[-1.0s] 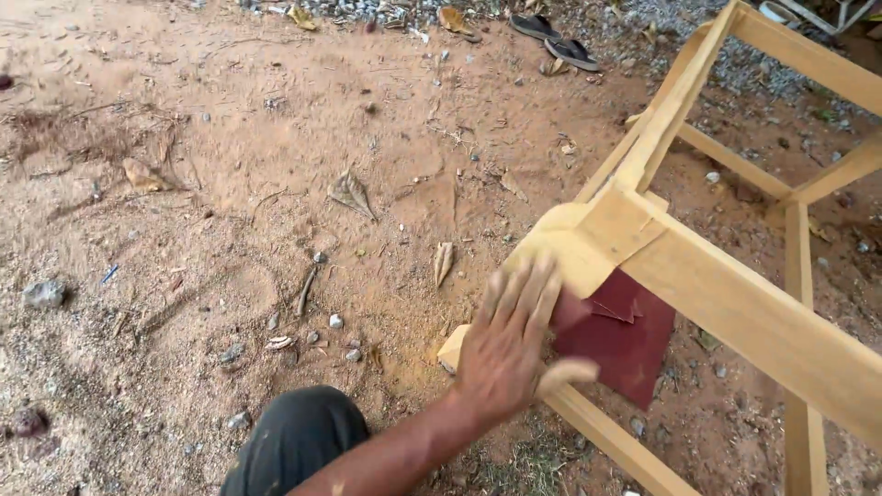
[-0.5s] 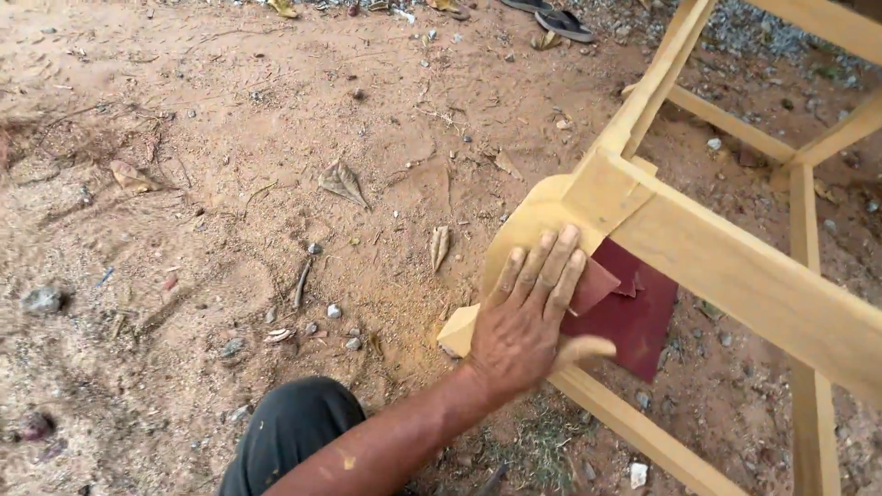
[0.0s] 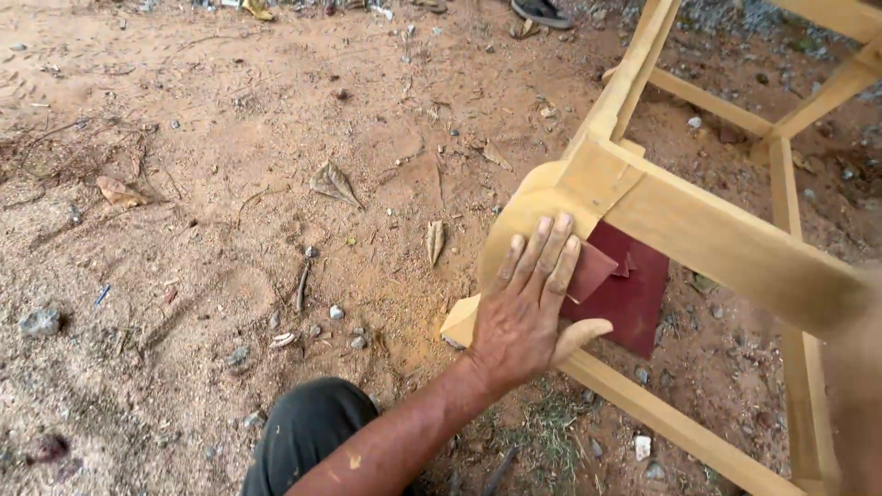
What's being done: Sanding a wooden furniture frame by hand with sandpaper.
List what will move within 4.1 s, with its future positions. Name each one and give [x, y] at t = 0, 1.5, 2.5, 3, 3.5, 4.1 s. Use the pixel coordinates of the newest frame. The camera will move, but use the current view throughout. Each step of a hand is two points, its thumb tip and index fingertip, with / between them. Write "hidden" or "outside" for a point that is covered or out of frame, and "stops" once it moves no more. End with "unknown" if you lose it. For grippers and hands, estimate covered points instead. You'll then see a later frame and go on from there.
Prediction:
small folded piece of red sandpaper: [587, 271] [538, 258] [537, 269] [497, 248] [521, 266] [573, 276]
left hand: [606, 328]/[569, 237] [550, 284]/[496, 213] [549, 281]/[499, 221] [556, 281]/[510, 229] [559, 282]/[501, 226] [556, 281]/[498, 229]
right hand: [742, 314]/[750, 278] [591, 285]/[545, 237] [568, 289]/[523, 236] [577, 287]/[514, 238] [588, 295]/[522, 235] [576, 281]/[534, 242]

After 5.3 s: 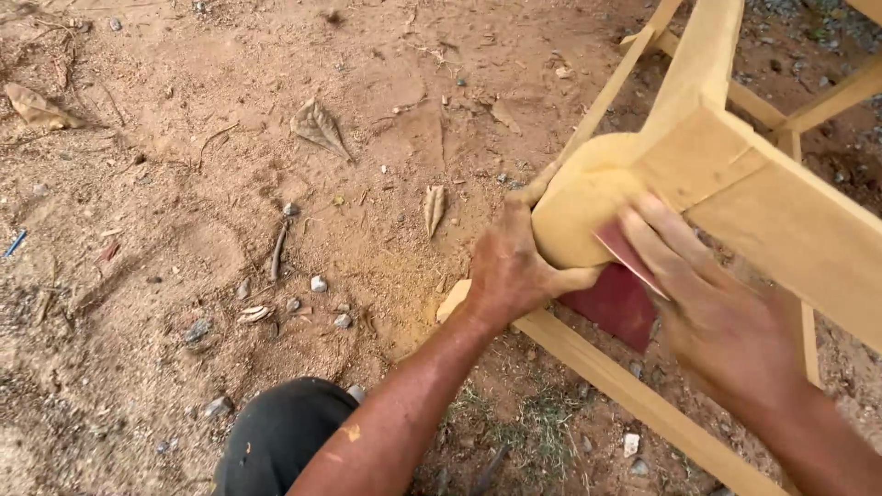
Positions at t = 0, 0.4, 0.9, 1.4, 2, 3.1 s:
small folded piece of red sandpaper: [627, 252] [606, 255] [541, 223] [526, 237] [580, 292] hidden
left hand: [600, 267]/[535, 189] [592, 263]/[526, 190] [563, 271]/[511, 228] [558, 268]/[514, 225] [565, 273]/[521, 230] [590, 307]/[544, 231]
right hand: [649, 275]/[618, 225] [639, 285]/[593, 217] [593, 265]/[558, 208] [587, 280]/[552, 219] [591, 318]/[561, 259] [605, 320]/[575, 256]

